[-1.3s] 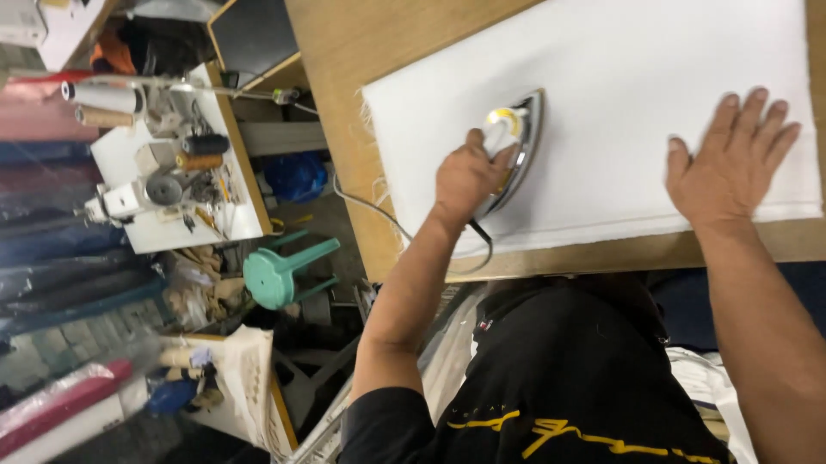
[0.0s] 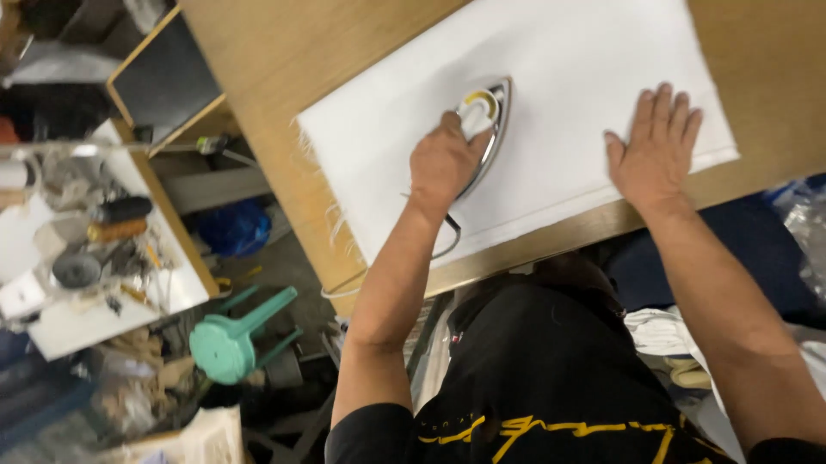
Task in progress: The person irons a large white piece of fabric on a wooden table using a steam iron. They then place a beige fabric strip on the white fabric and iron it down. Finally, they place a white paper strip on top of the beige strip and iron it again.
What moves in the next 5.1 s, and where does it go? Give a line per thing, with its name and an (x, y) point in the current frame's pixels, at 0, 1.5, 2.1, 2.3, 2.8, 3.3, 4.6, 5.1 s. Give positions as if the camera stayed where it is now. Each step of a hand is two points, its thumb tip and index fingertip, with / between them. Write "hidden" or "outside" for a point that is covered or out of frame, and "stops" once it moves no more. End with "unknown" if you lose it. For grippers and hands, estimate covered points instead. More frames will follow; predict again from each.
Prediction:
chrome iron with white handle: (478, 133) (351, 108) (251, 17) (263, 39) (292, 86) (361, 135) (370, 125) (422, 162)
left hand: (490, 132)/(457, 129) (331, 110)/(320, 94) (248, 36)/(230, 36) (261, 54)/(235, 53) (294, 92)/(289, 106) (366, 156)/(357, 151) (393, 144)/(365, 132) (442, 187)/(409, 177)
right hand: (611, 132)/(652, 90) (505, 155)/(540, 111) (495, 145)/(520, 104) (489, 143)/(511, 100) (447, 138)/(454, 103) (404, 136)/(399, 120) (505, 147)/(523, 114) (519, 155)/(537, 119)

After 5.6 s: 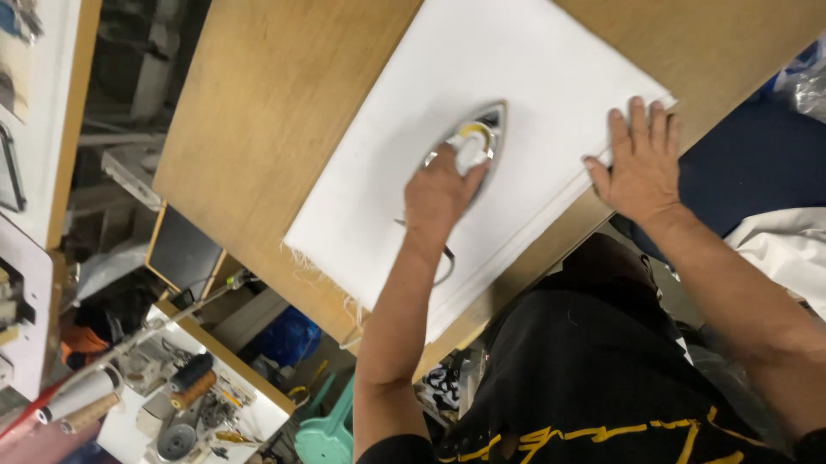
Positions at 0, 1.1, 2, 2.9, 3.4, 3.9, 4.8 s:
chrome iron with white handle: (465, 155) (404, 200) (179, 205) (205, 214) stops
left hand: (486, 165)/(451, 150) (414, 200)/(380, 206) (178, 224)/(164, 226) (328, 266)/(311, 254) (482, 234)/(475, 214) (492, 208)/(480, 191) (491, 201)/(485, 185)
right hand: (586, 159)/(616, 108) (508, 174)/(508, 130) (431, 204)/(438, 153) (531, 192)/(543, 154) outside outside outside

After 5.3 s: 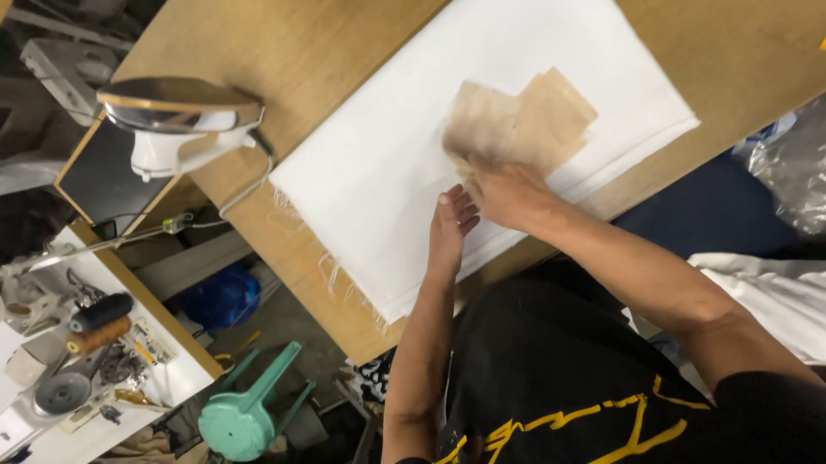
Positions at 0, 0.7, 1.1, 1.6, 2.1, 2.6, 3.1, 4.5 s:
stack of beige fabric strips: (519, 126) (497, 152) (501, 166) (435, 159) outside outside (342, 48) (342, 48)
left hand: (437, 195)/(458, 187) (469, 151)/(445, 133) (431, 209)/(426, 206) (348, 162)/(326, 146) (315, 40)/(309, 48) (342, 69)/(306, 73) (462, 138)/(446, 117) (347, 227)/(358, 212)
right hand: (468, 186)/(474, 169) (537, 133)/(554, 119) (521, 196)/(512, 142) (550, 129)/(537, 124) outside outside outside unknown

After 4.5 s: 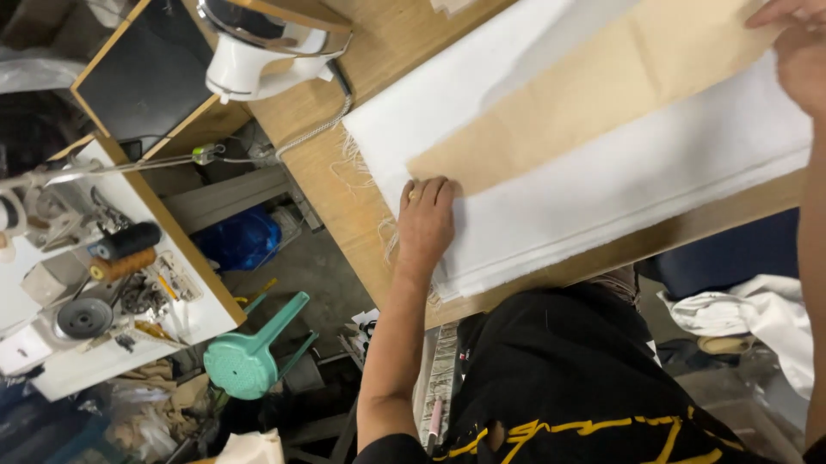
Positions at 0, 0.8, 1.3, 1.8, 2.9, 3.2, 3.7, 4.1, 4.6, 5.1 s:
chrome iron with white handle: (271, 41) (325, 66) (505, 159) (688, 58) (490, 181) (627, 113) (615, 115) (437, 195) (575, 129) (609, 120)
single beige fabric strip: (600, 88) (586, 106) (639, 84) (610, 93) stops
left hand: (432, 199)/(447, 184) (319, 92)/(298, 88) (533, 179)/(494, 164) (734, 73)/(684, 60) (515, 202)/(474, 199) (683, 127)/(629, 121) (670, 122)/(612, 121) (456, 197)/(423, 202) (626, 141)/(583, 129) (660, 133)/(612, 119)

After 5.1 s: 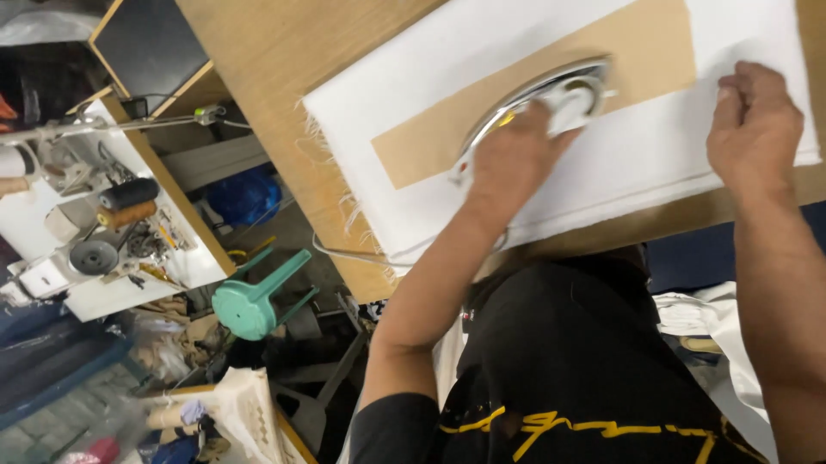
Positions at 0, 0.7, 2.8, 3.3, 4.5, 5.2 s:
chrome iron with white handle: (542, 113) (287, 112) (218, 45) (379, 145) (520, 121) (475, 138)
single beige fabric strip: (536, 75) (536, 75) (539, 120) (555, 112) stops
left hand: (579, 132)/(540, 113) (269, 123)/(249, 115) (239, 92)/(219, 68) (375, 163)/(356, 143) (531, 130)/(492, 123) (490, 150)/(457, 140)
right hand: (732, 86)/(740, 63) (678, 97)/(678, 53) (698, 138)/(719, 104) (632, 156)/(655, 121) (650, 115)/(683, 67) (657, 93)/(703, 30)

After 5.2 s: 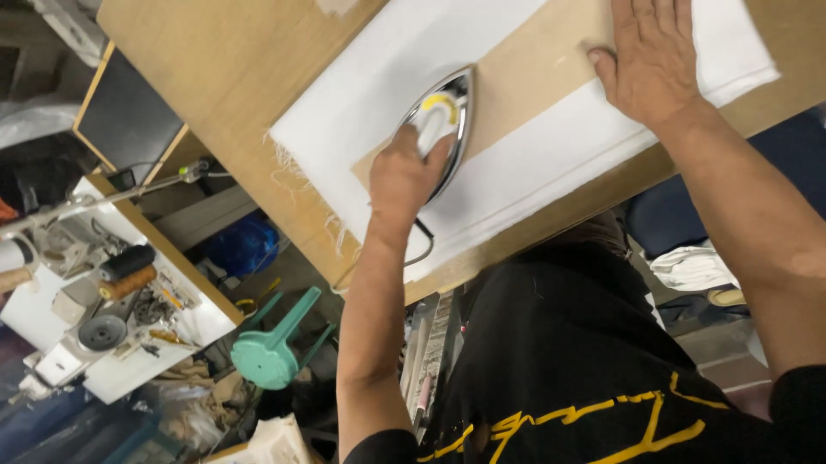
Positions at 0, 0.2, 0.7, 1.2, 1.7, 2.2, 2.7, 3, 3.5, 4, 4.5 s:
chrome iron with white handle: (434, 133) (517, 75) (553, 65) (467, 99) (402, 146) (577, 12) (463, 138) (369, 190) (220, 143) (150, 74) (166, 96)
single beige fabric strip: (503, 90) (503, 90) (503, 90) (503, 90) (503, 90) (503, 90) (503, 90) (503, 90) (503, 90) (475, 91) (465, 93)
left hand: (449, 140)/(417, 139) (544, 82)/(500, 85) (596, 64)/(546, 70) (488, 100)/(449, 111) (417, 154)/(382, 151) (618, 14)/(563, 15) (495, 153)/(455, 146) (378, 195)/(352, 192) (201, 158)/(179, 166) (160, 111)/(145, 99) (309, 167)/(279, 156)
right hand: (594, 49)/outside (678, 56)/(708, 0) (715, 9)/outside (608, 1)/outside outside (720, 35)/outside (630, 23)/outside (601, 47)/(598, 9) (634, 39)/(651, 4) (619, 28)/(643, 2) (632, 20)/outside

